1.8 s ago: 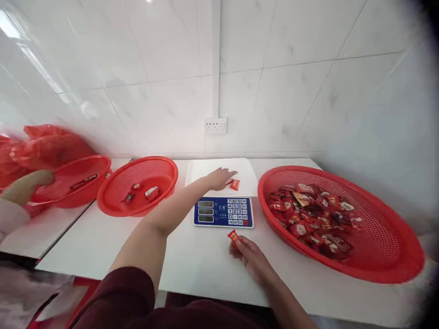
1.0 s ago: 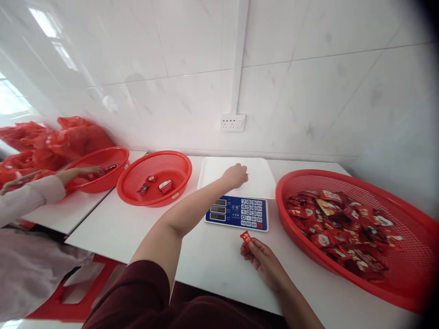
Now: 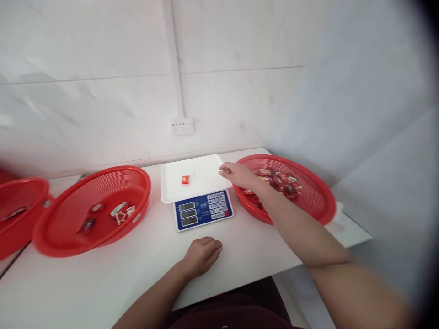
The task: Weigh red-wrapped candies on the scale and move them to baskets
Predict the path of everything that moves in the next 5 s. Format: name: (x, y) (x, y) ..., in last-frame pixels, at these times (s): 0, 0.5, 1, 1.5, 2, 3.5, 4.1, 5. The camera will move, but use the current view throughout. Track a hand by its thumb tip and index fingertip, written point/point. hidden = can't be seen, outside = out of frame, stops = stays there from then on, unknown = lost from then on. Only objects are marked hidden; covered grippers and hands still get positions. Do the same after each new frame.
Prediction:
red candy with gold picture: hidden hidden (226, 191) (182, 188) (179, 190) stops
red candy with round logo: hidden hidden (242, 187) (227, 183) (201, 182) stops
red candy with gold lettering: hidden hidden hidden hidden hidden hidden (266, 181) (194, 174)
dark red candy packet: hidden hidden hidden hidden hidden hidden (259, 183) (183, 164)
left hand: (220, 247)/(225, 248) (220, 242)/(224, 245) (226, 198)/(222, 187) (182, 186)/(174, 176) (200, 221)/(200, 210) (212, 234)/(213, 232) (277, 189)/(264, 170) (187, 166)/(190, 168)
right hand: (220, 172)/(219, 170) (255, 185)/(256, 185) (236, 194)/(242, 195) (227, 183)/(224, 178) (240, 166)/(239, 153) (277, 179)/(275, 167) (269, 172)/(269, 162) (274, 186)/(273, 175)

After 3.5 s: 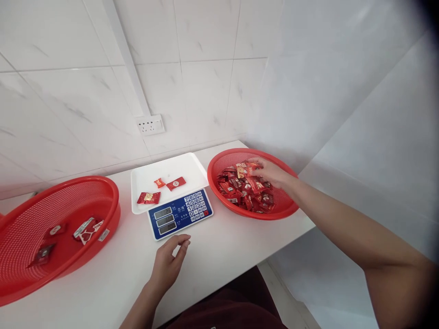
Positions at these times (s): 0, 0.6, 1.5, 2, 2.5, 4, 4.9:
red candy with gold lettering: hidden (237, 177) (167, 177) stops
dark red candy packet: hidden (230, 181) (151, 170) (154, 188) stops
orange-red candy packet: (252, 167) (244, 164) (249, 174) (249, 174) (258, 179) hidden hidden
left hand: (187, 242)/(189, 239) (247, 185)/(235, 167) (157, 172)/(161, 173) (151, 187)/(146, 172) (149, 244)/(149, 237) (180, 254)/(183, 251) (180, 255)/(184, 252)
right hand: (248, 174)/(246, 162) (238, 169)/(238, 158) (245, 182)/(244, 170) (244, 180)/(245, 170) (249, 183)/(252, 179) (229, 191)/(228, 179) (241, 169)/(234, 163)

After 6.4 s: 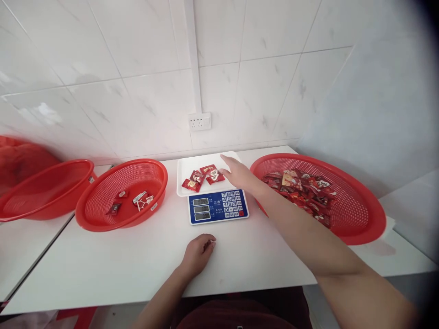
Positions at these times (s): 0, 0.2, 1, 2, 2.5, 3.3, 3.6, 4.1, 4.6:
dark red candy packet: (197, 176) (197, 176) (197, 176) (203, 172) (200, 162) (205, 170) stops
red plastic mesh basket: (123, 194) (123, 194) (123, 194) (123, 194) (123, 194) (123, 194) (123, 194) (126, 195) (118, 213)
left hand: (212, 243)/(216, 242) (212, 243)/(216, 242) (193, 195)/(195, 193) (212, 175)/(203, 163) (206, 168)/(202, 156) (213, 173)/(208, 161) (206, 173)/(202, 161) (170, 190)/(171, 183) (159, 205)/(163, 198)
right hand: (221, 169)/(215, 161) (224, 192)/(217, 183) (253, 244)/(246, 240) (256, 239)/(248, 238) (256, 239)/(249, 238) (255, 239)/(249, 238) (255, 240)/(249, 239) (254, 243)/(250, 240) (254, 244)/(250, 240)

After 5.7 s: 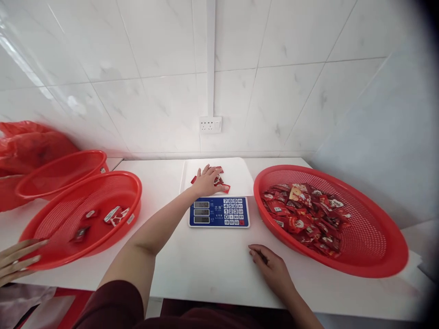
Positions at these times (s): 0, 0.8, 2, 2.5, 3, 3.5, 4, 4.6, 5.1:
red candy with gold picture: (195, 181) hidden (199, 181) (215, 204) (205, 212) (147, 182) (141, 207) stops
dark red candy packet: (209, 175) (209, 175) (209, 175) (209, 175) (209, 175) (209, 175) (212, 175) (156, 184) (149, 201)
left hand: (227, 188)/(223, 171) (223, 183)/(221, 168) (203, 184)/(203, 170) (218, 211)/(217, 188) (207, 209)/(209, 214) (152, 180)/(150, 175) (196, 199)/(195, 187) (152, 187)/(153, 183) (195, 200)/(197, 191)
right hand: (253, 252)/(247, 249) (252, 252)/(247, 249) (250, 253)/(245, 251) (227, 216)/(220, 212) (210, 215)/(217, 227) (214, 189)/(212, 184) (211, 180)/(208, 174) (220, 185)/(220, 179) (220, 187)/(218, 178)

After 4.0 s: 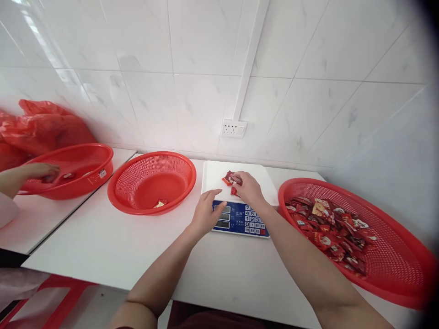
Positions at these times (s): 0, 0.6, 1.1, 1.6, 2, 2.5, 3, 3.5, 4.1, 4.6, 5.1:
red candy with round logo: (235, 191) (235, 191) (235, 191) (230, 192) (228, 189) (227, 188) (223, 208) (214, 290) (211, 255) (153, 190) (153, 190)
dark red candy packet: (235, 178) (180, 181) (171, 197) stops
red candy with white picture: (239, 185) (242, 185) (245, 188) (248, 184) (248, 184) (248, 184) (248, 184) (248, 184) (248, 184) (246, 181) (236, 184)
left hand: (224, 201)/(223, 190) (181, 184)/(180, 179) (223, 203)/(225, 194) (234, 205)/(237, 198) (234, 204)/(237, 198) (233, 203)/(235, 197) (228, 197)/(231, 185) (234, 275)/(235, 256) (210, 260)/(224, 252) (218, 203)/(218, 194) (223, 201)/(221, 191)
right hand: (236, 184)/(233, 177) (246, 190)/(244, 183) (244, 192)/(241, 183) (237, 192)/(235, 190) (233, 195)/(230, 193) (237, 191)/(232, 190) (237, 194)/(229, 190) (241, 267)/(232, 257) (243, 252)/(235, 251) (245, 184)/(244, 178) (240, 183)/(232, 182)

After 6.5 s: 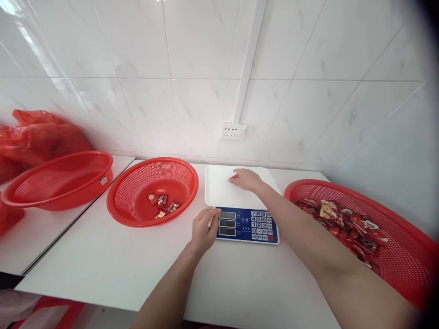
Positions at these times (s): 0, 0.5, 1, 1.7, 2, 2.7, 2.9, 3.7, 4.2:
small orange-red candy: (233, 177) (160, 192) stops
red candy with gold lettering: hidden (224, 186) (227, 212) (169, 179) stops
flat red and gold packet: hidden hidden hidden hidden hidden hidden (318, 217) (246, 189) (246, 189)
left hand: (215, 215)/(222, 212) (215, 209)/(215, 204) (222, 213)/(223, 222) (241, 241)/(233, 245) (254, 252)/(246, 254) (274, 257)/(267, 259) (269, 258)/(264, 260) (266, 256)/(263, 256) (271, 265)/(269, 264)
right hand: (230, 178)/(232, 173) (228, 183)/(223, 186) (227, 205)/(237, 216) (283, 193)/(279, 180) (332, 246)/(322, 217) (311, 237)/(301, 218) (323, 220)/(311, 214) (287, 175)/(285, 164) (331, 231)/(317, 212)

